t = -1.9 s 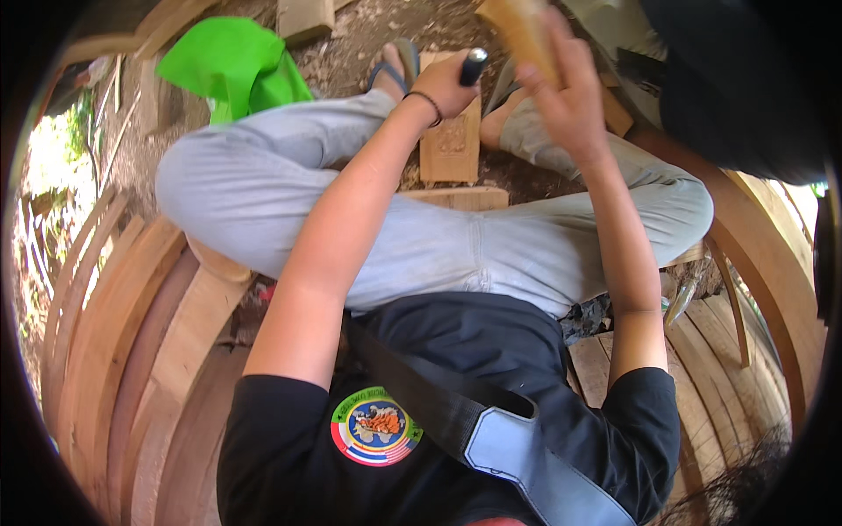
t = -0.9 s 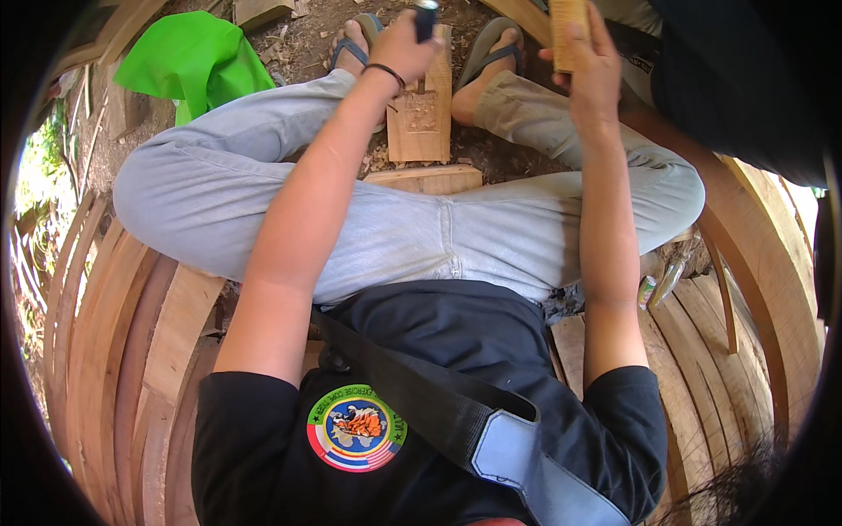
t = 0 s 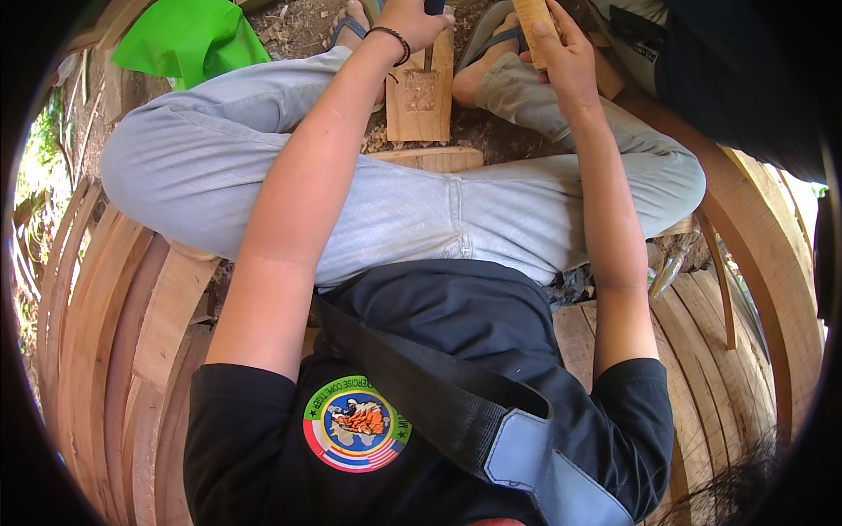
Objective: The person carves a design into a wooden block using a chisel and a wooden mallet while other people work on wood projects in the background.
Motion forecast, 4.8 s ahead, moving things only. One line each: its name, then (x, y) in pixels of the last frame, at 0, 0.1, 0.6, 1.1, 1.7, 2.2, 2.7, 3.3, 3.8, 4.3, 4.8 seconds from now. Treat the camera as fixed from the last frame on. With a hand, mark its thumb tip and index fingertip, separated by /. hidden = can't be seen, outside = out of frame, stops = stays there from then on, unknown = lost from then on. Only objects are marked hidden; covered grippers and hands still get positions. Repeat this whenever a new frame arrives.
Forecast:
blue-handled chisel: (430, 26) (430, 27) (436, 34) (438, 23) (424, 27) (423, 36) (439, 57) (433, 60) (425, 48) (411, 32) (406, 31)
wooden stick mallet: (535, 24) (535, 25) (613, 15) (521, 5) (531, 36) (519, 43) hidden hidden (469, 18) (488, 71) (476, 81)
left hand: (450, 17)/(439, 4) (446, 17)/(434, 2) (458, 33)/(452, 0) (447, 27)/(432, 2) outside (430, 4)/outside (459, 4)/outside (448, 10)/outside (437, 25)/(423, 11) (421, 24)/(405, 14) (415, 29)/(407, 28)
right hand: (538, 21)/outside (537, 21)/outside (567, 11)/outside (528, 12)/outside (527, 27)/(535, 2) (516, 38)/(524, 12) outside outside (455, 10)/outside (494, 86)/(498, 68) (473, 103)/(477, 81)

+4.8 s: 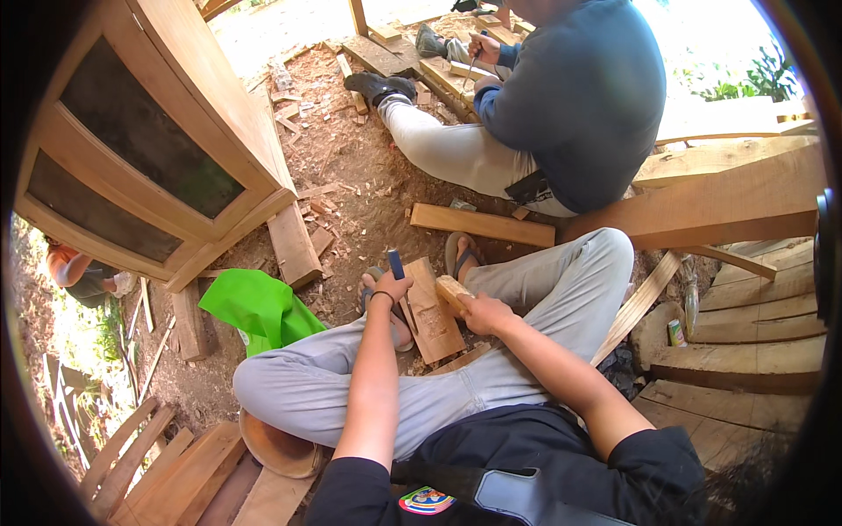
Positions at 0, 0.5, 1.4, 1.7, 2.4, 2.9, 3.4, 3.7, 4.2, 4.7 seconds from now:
blue-handled chisel: (401, 285) (399, 286) (395, 289) (394, 288) (385, 238) (477, 246) (472, 285) (463, 280) (464, 276) (443, 299)
wooden stick mallet: (459, 299) (458, 303) (456, 301) (456, 300) (462, 265) (446, 249) (462, 261) stops
wooden block with carved recess: (429, 312) (429, 312) (429, 312) (429, 312) (429, 312) (429, 312) (425, 318) (426, 320) (397, 302) (402, 297)
left hand: (406, 282)/(401, 283) (403, 282)/(396, 282) (399, 282)/(391, 286) (401, 280)/(392, 285) (406, 236)/(399, 238) (481, 256)/(472, 249) (421, 280)/(400, 270) (423, 286)/(400, 271) (393, 287)/(370, 292) (433, 314)/(408, 331)
right hand: (461, 313)/(458, 299) (461, 320)/(456, 304) (463, 325)/(456, 305) (463, 324)/(457, 305) (473, 289)/(469, 271) (487, 237)/(452, 249) (462, 282)/(462, 279) (453, 284)/(452, 280) (453, 279)/(452, 273) (438, 310)/(433, 296)

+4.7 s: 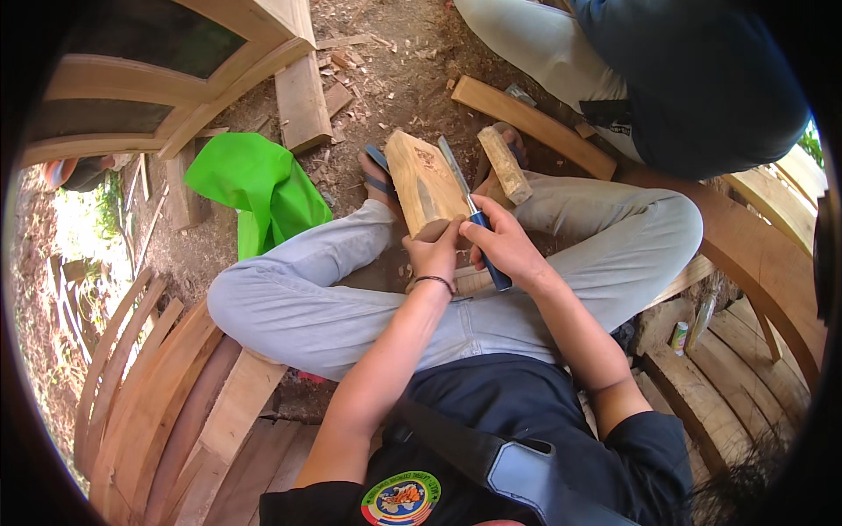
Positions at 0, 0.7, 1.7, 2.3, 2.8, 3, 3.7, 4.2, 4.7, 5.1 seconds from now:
blue-handled chisel: (475, 213) (484, 197) (495, 235) (485, 236) (481, 231) (479, 241) (481, 229) (479, 236) (485, 220) (477, 226)
wooden block with carved recess: (426, 184) (442, 206) (465, 218) (464, 215) stops
left hand: (457, 220)/(423, 228) (409, 218)/(412, 225) (471, 255)/(427, 252) (461, 258)/(423, 250) (458, 253)/(417, 243) (459, 252)/(415, 241) (460, 236)/(423, 228) (462, 235)/(423, 230) (462, 230)/(424, 225) (459, 230)/(422, 223)
right hand: (465, 227)/(464, 202) (477, 211)/(477, 180) (502, 244)/(497, 213) (490, 257)/(493, 231) (480, 230)/(478, 218) (477, 245)/(477, 221) (484, 258)/(487, 227) (481, 261)/(485, 229) (489, 237)/(484, 208) (471, 222)/(471, 205)

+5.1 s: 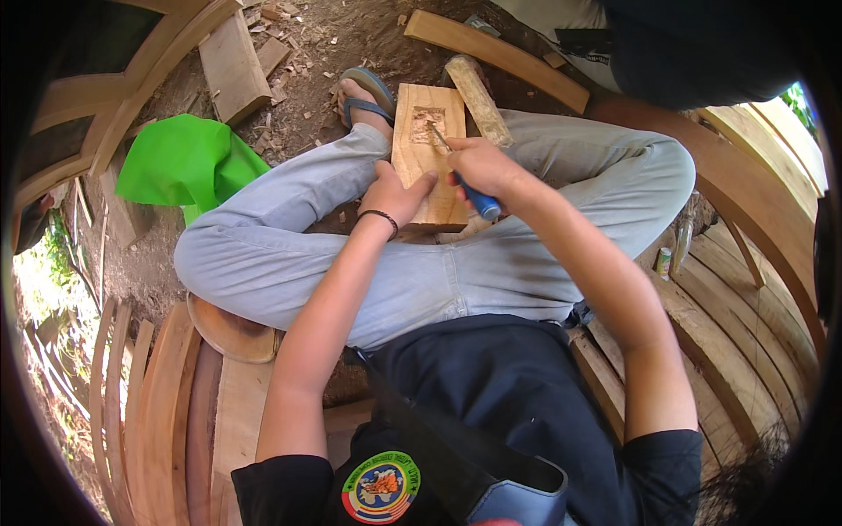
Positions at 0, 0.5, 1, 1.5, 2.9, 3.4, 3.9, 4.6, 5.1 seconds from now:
blue-handled chisel: (455, 168) (452, 176) (455, 178) (485, 146) (390, 117) (414, 135) (439, 205) stops
wooden stick mallet: (479, 103) (479, 103) (479, 103) (479, 103) (459, 109) (469, 109) (522, 115) (516, 137) (492, 282)
wooden block with carved recess: (430, 153) (428, 155) (435, 162) (438, 178) (449, 168) stops
left hand: (435, 176)/(389, 174) (427, 181)/(387, 168) (438, 188)/(389, 182) (436, 182)/(402, 197) (408, 119)/(384, 94) (433, 151)/(428, 127) (435, 222)/(450, 203) (441, 218)/(455, 203) (443, 220)/(450, 203)
right hand: (449, 165)/(444, 146) (449, 193)/(456, 160) (449, 178)/(459, 140) (479, 167)/(491, 130) (461, 132)/(480, 114) (465, 124)/(483, 110) (524, 157)/(542, 134) (522, 191)/(545, 156) (541, 289)/(525, 268)

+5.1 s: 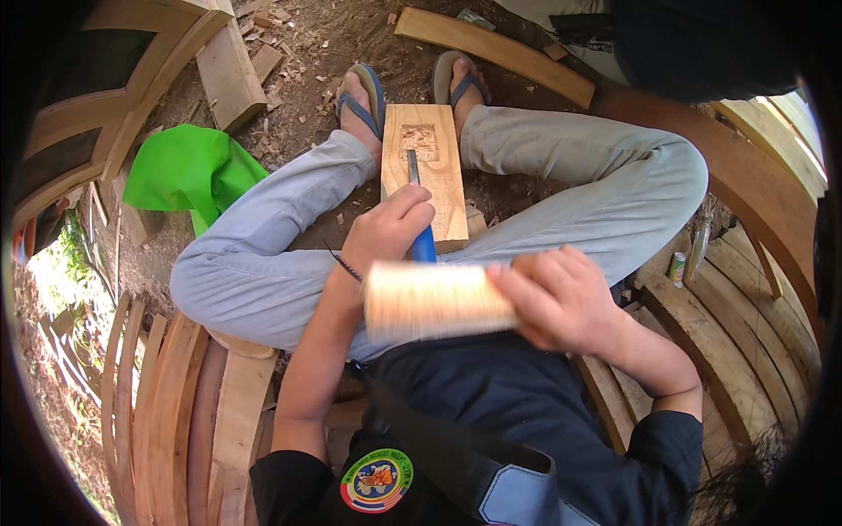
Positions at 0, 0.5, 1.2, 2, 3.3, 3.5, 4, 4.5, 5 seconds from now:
blue-handled chisel: (418, 210) (425, 212) (429, 207) (318, 150) (389, 199) (387, 199) (386, 201) (387, 194) (331, 97)
wooden stick mallet: (454, 299) (450, 323) (438, 328) (417, 296) (406, 297) (396, 317) (389, 333) (387, 318) (432, 226)
left hand: (422, 227)/(427, 210) (426, 219)/(432, 206) (430, 213)/(436, 200) (335, 143)/(315, 140) (401, 197)/(397, 195) (399, 197)/(396, 195) (398, 191)/(395, 187) (396, 184)/(392, 181) (344, 87)/(320, 78)
right hand: (519, 305)/(492, 285) (514, 308)/(482, 295) (507, 289)/(474, 279) (475, 287)/(443, 269) (470, 296)/(429, 271) (462, 308)/(423, 287) (467, 294)/(428, 281) (465, 299)/(421, 270) (495, 260)/(472, 198)

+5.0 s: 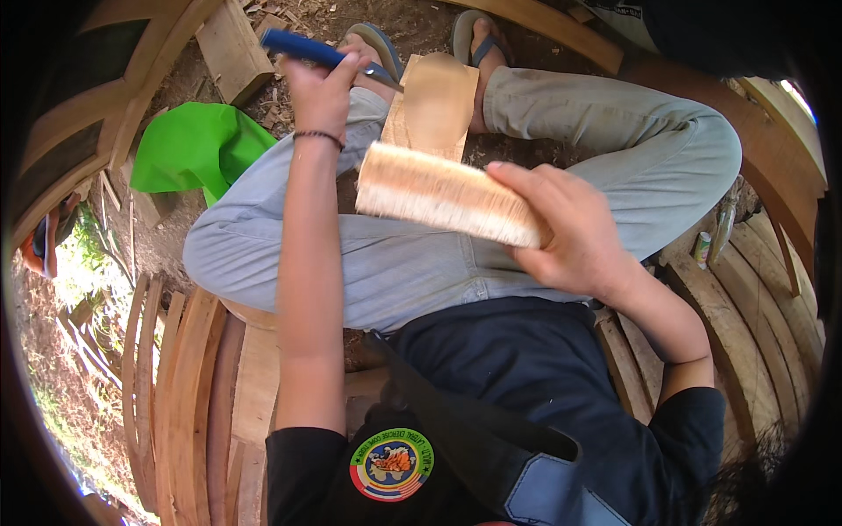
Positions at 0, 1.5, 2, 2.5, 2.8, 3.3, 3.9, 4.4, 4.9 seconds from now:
blue-handled chisel: (339, 62) (425, 91) (426, 102) (423, 106) (427, 109) (401, 86) (367, 59) (309, 98) (344, 93)
wooden stick mallet: (454, 197) hidden hidden hidden hidden hidden (527, 13) (484, 63) (482, 64)
left hand: (353, 51)/(326, 43) (437, 18)/(424, 12) (435, 29)/(427, 19) (426, 40)/(410, 35) (435, 41)/(416, 39) (443, 40)/(428, 38) (367, 17)/(367, 38) (309, 56)/(312, 69) (348, 66)/(357, 72)
right hand: (523, 234)/(498, 167) outside unknown

